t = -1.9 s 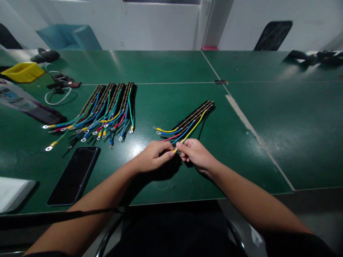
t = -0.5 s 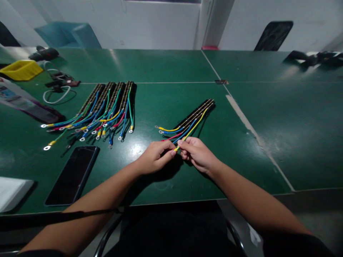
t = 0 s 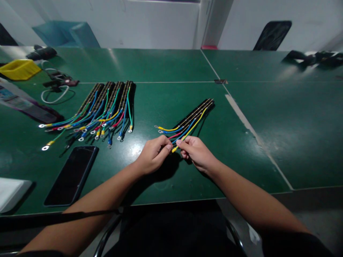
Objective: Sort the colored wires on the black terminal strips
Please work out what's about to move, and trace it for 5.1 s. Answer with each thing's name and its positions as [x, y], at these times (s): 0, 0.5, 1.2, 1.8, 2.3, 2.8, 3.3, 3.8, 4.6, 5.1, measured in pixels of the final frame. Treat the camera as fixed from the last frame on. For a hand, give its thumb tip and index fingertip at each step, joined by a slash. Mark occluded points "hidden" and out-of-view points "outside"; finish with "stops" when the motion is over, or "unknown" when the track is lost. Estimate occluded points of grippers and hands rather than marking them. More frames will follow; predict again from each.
left hand: [171, 146]/[171, 150] [176, 156]/[172, 150] [175, 153]/[172, 154] [175, 151]/[171, 154] [175, 151]/[171, 155] [175, 151]/[171, 155] [175, 152]/[171, 155] [176, 154]/[172, 155] [177, 148]/[178, 153] [178, 149]/[177, 155]

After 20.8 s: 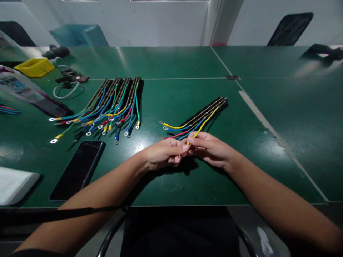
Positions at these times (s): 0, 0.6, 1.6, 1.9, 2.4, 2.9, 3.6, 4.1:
left hand: [191, 147]/[183, 156] [191, 146]/[187, 155] [191, 162]/[182, 155] [189, 154]/[183, 156] [187, 151]/[181, 155] [186, 149]/[180, 154] [188, 150]/[182, 152] [189, 154]/[191, 151]
right hand: [187, 140]/[187, 143] [188, 140]/[187, 144] [187, 139]/[193, 144] [187, 139]/[192, 144] [187, 139]/[189, 143] [187, 138]/[191, 144] [186, 139]/[191, 147] [187, 141]/[192, 151]

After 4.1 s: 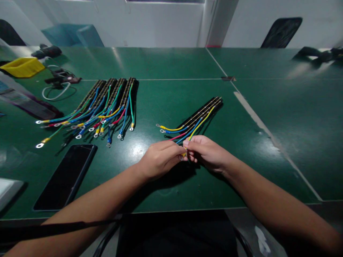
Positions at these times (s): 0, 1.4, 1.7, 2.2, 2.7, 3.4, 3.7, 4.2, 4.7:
left hand: [184, 157]/[186, 154] [186, 156]/[183, 156] [186, 163]/[185, 157] [184, 158]/[179, 161] [183, 155]/[184, 158] [184, 159]/[184, 160] [184, 161]/[183, 160] [185, 163]/[181, 162] [186, 163]/[183, 164]

